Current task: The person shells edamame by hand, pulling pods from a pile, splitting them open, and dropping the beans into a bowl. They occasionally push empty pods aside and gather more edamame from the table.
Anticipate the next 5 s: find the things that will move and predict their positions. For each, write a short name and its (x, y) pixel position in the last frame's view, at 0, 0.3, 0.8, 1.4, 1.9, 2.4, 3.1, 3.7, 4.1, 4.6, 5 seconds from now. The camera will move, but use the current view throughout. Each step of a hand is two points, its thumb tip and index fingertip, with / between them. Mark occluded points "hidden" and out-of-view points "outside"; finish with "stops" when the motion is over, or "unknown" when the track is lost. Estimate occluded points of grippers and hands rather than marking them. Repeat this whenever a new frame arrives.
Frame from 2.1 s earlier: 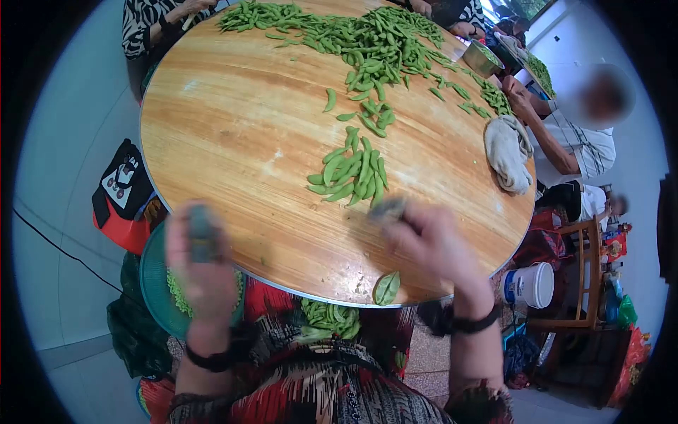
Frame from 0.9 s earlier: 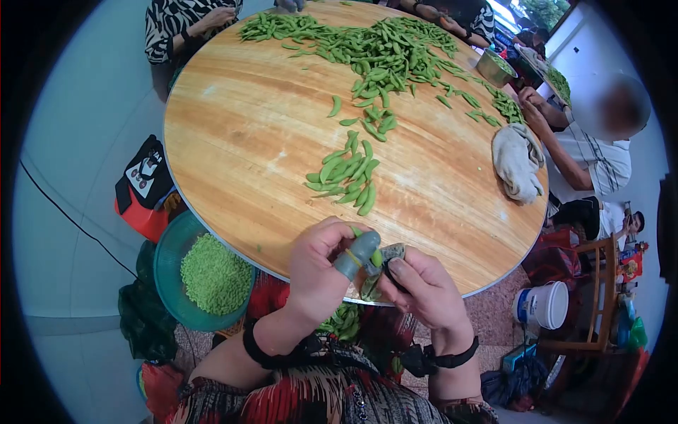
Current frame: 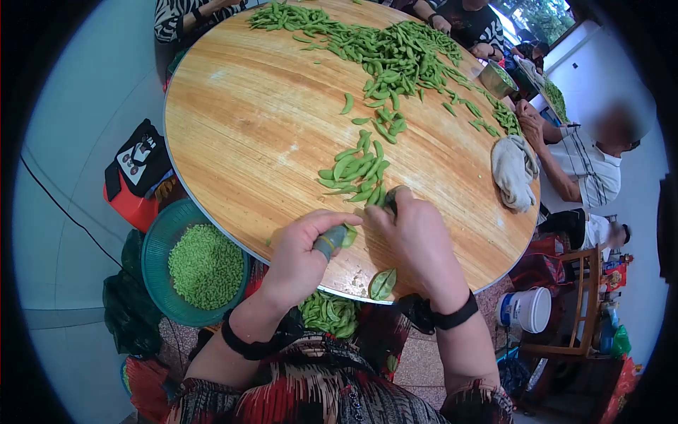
green edamame pod: (349, 236) (379, 285) hidden hidden hidden hidden hidden hidden hidden hidden hidden
green edamame pod: (380, 197) (397, 205) (379, 251) (380, 229) (384, 236) (379, 259) (378, 254) (377, 251) hidden hidden hidden
green edamame pod: (372, 198) (372, 198) (372, 198) (372, 198) (372, 198) (372, 198) (372, 198) (372, 198) (372, 198) (379, 246) (370, 257)
left hand: (334, 242)/(355, 219) (363, 278)/(382, 253) (377, 244)/(380, 248) (387, 251)/(390, 244) (371, 252)/(386, 201) (385, 270)/(390, 212) (375, 285)/(403, 258) (367, 262)/(377, 232) (310, 213)/(316, 202) (369, 241)/(383, 230) (364, 243)/(368, 236)
right hand: (382, 208)/(398, 211) (408, 218)/(415, 222) (402, 261)/(388, 273) (392, 255)/(385, 260) (400, 226)/(392, 235) (396, 243)/(391, 251) (387, 252)/(388, 244) (397, 228)/(401, 225) (375, 242)/(391, 239) (390, 244)/(386, 260) (392, 261)/(381, 278)

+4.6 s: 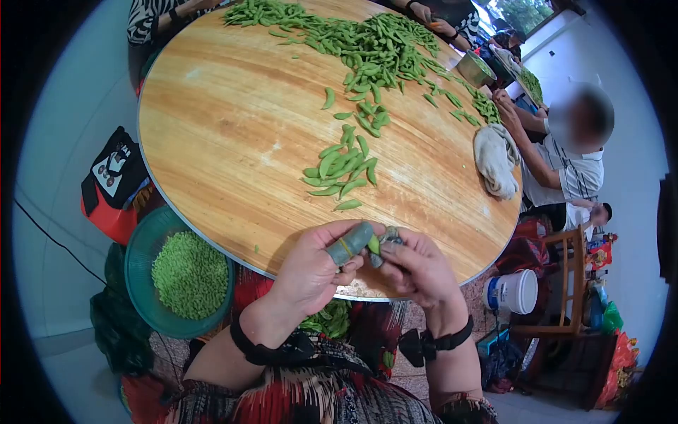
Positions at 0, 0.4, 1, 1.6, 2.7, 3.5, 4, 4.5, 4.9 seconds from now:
green edamame pod: (373, 245) (366, 257) (339, 243) (351, 337) hidden hidden hidden hidden hidden
green edamame pod: (349, 205) (349, 205) (349, 205) (348, 213) (326, 245) (325, 293) hidden hidden hidden
green edamame pod: (324, 191) (324, 191) (324, 191) (324, 191) (324, 191) (319, 198) (351, 257) (361, 277) (346, 234)
left hand: (364, 241)/(377, 228) (359, 244)/(363, 236) (354, 256)/(351, 244) (338, 270)/(351, 245) (337, 253)/(343, 245) (351, 303)/(360, 291) (342, 259)/(346, 245) (352, 271)/(351, 262) (348, 257)/(347, 240)
right hand: (385, 242)/(382, 258) (390, 259)/(379, 278) (360, 259)/(353, 269) (361, 223)/(369, 216) (353, 252)/(346, 268) (333, 206)/(342, 195) (368, 263)/(360, 266) (377, 273)/(366, 285) (360, 250)/(354, 266)

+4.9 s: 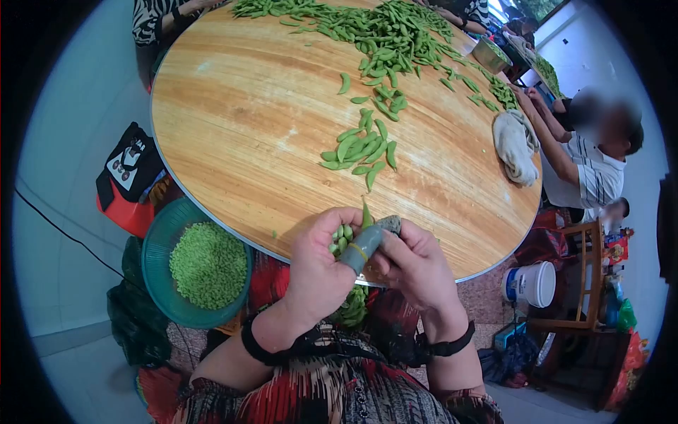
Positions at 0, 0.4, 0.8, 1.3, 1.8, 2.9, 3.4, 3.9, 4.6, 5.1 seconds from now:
green edamame pod: (367, 216) (382, 251) hidden hidden hidden hidden hidden hidden hidden hidden
green edamame pod: (361, 170) (376, 185) (390, 200) (383, 244) (384, 256) hidden hidden hidden hidden hidden
green edamame pod: (373, 175) (373, 175) (373, 175) (373, 175) (373, 175) (385, 235) (382, 238) (382, 227) hidden hidden
left hand: (369, 241)/(367, 223) (354, 242)/(369, 232) (376, 242)/(383, 218) (374, 236)/(382, 229) (374, 256)/(380, 243) (372, 229)/(386, 218) (378, 243)/(374, 230) (380, 257)/(386, 235) (384, 273)/(402, 241) (384, 265)/(383, 246)
right hand: (381, 233)/(374, 249) (362, 169)/(382, 171) (406, 199)/(401, 204) (402, 252)/(390, 271) (398, 252)/(387, 268) (399, 240)/(390, 259) (404, 248)/(389, 265) (401, 244)/(389, 253) (391, 231)/(388, 226) (391, 229)/(391, 216)

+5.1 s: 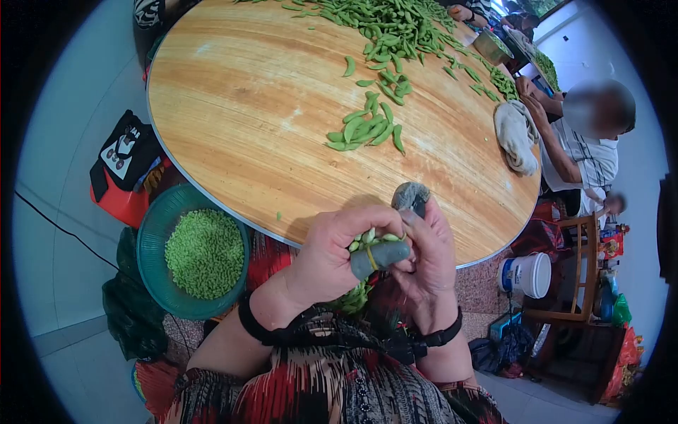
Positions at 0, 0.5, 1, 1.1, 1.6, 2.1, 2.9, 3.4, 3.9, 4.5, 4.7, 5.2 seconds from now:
green edamame pod: hidden hidden hidden hidden hidden (355, 186) (338, 176) (326, 200) hidden hidden hidden hidden
long green edamame pod: hidden hidden hidden hidden (346, 135) (349, 127) (349, 127) (346, 131) (393, 191) (403, 196) (405, 190) (420, 223)
left hand: (398, 245)/(397, 226) (196, 229)/(204, 215) (189, 243)/(191, 228) (224, 225)/(229, 209) (347, 188)/(356, 167) (349, 176)/(361, 168) (345, 192)/(349, 180) (317, 187)/(333, 173) (372, 196)/(381, 189) (414, 220)/(414, 209) (402, 223)/(401, 197) (409, 230)/(422, 202)
right hand: (405, 209)/(404, 196) (425, 228)/(431, 220) (361, 158)/(370, 145) (356, 147)/(363, 134) (376, 152)/(378, 145) (369, 195)/(374, 221) (359, 196)/(362, 218) (349, 138)/(363, 145) (413, 222)/(401, 243) (413, 227)/(410, 247) (419, 218)/(414, 233) (441, 188)/(428, 199)

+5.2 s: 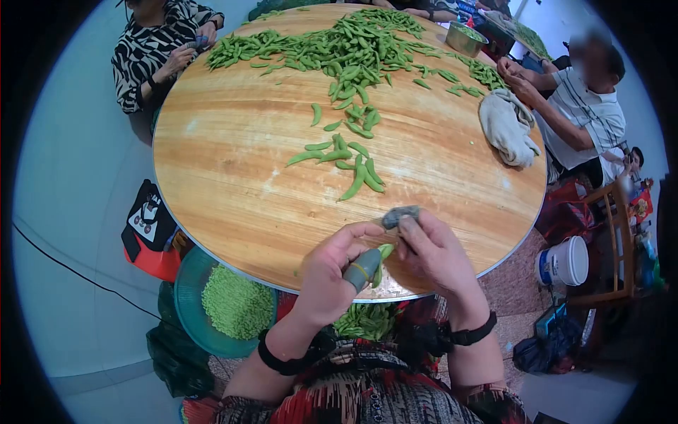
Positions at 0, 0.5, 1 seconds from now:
long green edamame pod: (381, 260) (382, 283) (370, 359)
left hand: (374, 267)/(383, 238) (372, 274)/(381, 242) (314, 233)/(315, 225)
right hand: (399, 220)/(393, 232) (376, 236)/(372, 231) (355, 253)/(344, 229)

